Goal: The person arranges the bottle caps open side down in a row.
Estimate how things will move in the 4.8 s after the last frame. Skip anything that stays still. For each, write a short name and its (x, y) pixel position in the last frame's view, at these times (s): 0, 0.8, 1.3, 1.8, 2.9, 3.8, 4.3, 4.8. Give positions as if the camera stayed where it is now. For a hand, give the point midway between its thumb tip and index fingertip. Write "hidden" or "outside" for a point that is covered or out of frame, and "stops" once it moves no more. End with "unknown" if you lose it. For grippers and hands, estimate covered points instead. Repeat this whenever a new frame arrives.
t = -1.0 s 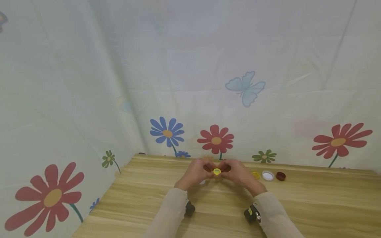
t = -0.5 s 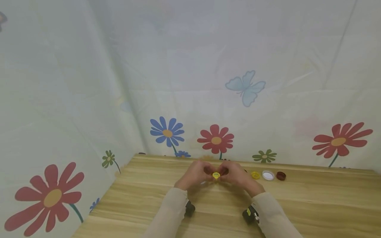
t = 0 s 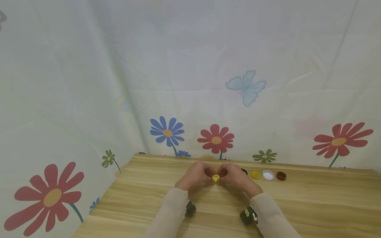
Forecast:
small white bottle cap: hidden hidden hidden (227, 173) (227, 173) (228, 171) (228, 171) (229, 165)
left hand: (211, 177) (210, 178) (211, 173) (215, 164) (219, 166) (220, 169) (222, 169) (222, 165)
right hand: (214, 177) (213, 178) (213, 177) (219, 165) (224, 167) (223, 170) (223, 170) (226, 165)

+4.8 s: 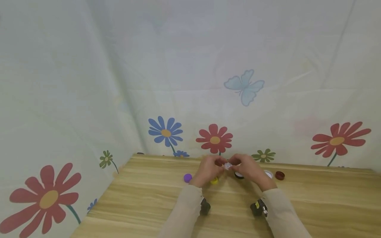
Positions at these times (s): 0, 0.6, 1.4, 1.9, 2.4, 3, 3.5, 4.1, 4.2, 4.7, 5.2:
small white bottle cap: (227, 165) (227, 166) (227, 163) (228, 165) (227, 165) (227, 166) (227, 169) (226, 172) (226, 173) (225, 176) (225, 177)
left hand: (221, 165) (221, 165) (222, 163) (223, 164) (222, 165) (223, 166) (223, 168) (222, 171) (222, 172) (221, 175) (220, 177)
right hand: (224, 165) (224, 164) (225, 163) (225, 163) (224, 165) (223, 165) (224, 168) (223, 172) (223, 173) (222, 176) (222, 177)

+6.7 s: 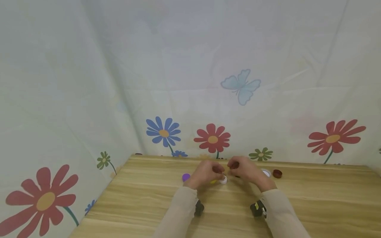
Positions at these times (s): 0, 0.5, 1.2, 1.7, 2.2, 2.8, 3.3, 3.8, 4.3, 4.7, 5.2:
large black bottle cap: (238, 176) (238, 176) (238, 172) (238, 171) (237, 167) (232, 163) (234, 162) stops
left hand: (220, 173) (223, 166) (228, 167) (229, 169) (228, 167) (226, 163) (227, 161) stops
right hand: (224, 169) (229, 165) (233, 167) (235, 171) (233, 167) (232, 164) (233, 163) (233, 160) (233, 161) stops

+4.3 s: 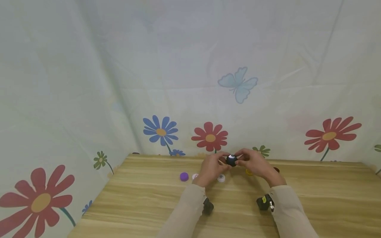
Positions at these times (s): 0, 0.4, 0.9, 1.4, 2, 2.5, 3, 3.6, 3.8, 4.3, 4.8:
large black bottle cap: (232, 160) (232, 160) (233, 162) (233, 166) (233, 171) (233, 174) (232, 176) (233, 177) (233, 177) (233, 177) (235, 180)
left hand: (226, 160) (227, 160) (227, 161) (227, 166) (228, 170) (227, 174) (227, 176) (226, 175) (227, 176) (227, 175) (231, 169)
right hand: (230, 159) (231, 161) (231, 162) (231, 166) (230, 170) (231, 174) (231, 176) (231, 177) (231, 177) (231, 174) (234, 166)

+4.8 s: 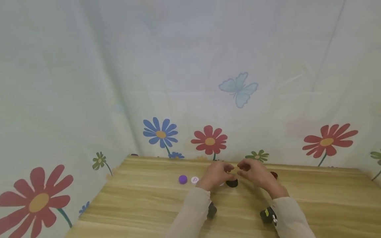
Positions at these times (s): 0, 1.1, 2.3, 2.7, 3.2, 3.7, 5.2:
golden yellow bottle cap: (248, 176) (248, 176) (248, 175) (248, 174) (246, 169) stops
left hand: (230, 172) (240, 171) (240, 173) (240, 172) (240, 167) stops
right hand: (233, 169) (245, 170) (244, 173) (244, 172) (243, 168) stops

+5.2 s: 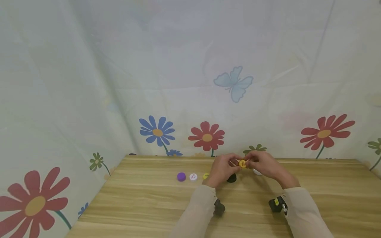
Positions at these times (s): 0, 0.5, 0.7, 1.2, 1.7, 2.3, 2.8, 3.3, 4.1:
golden yellow bottle cap: (242, 163) (243, 164) (243, 164) (243, 168) (243, 171) (243, 174) (243, 176) stops
left hand: (237, 162) (236, 163) (237, 164) (237, 167) (237, 169) (237, 173) (238, 174) (237, 175) (239, 171)
right hand: (240, 162) (240, 165) (240, 165) (240, 167) (239, 171) (239, 174) (240, 175) (241, 176) (242, 169)

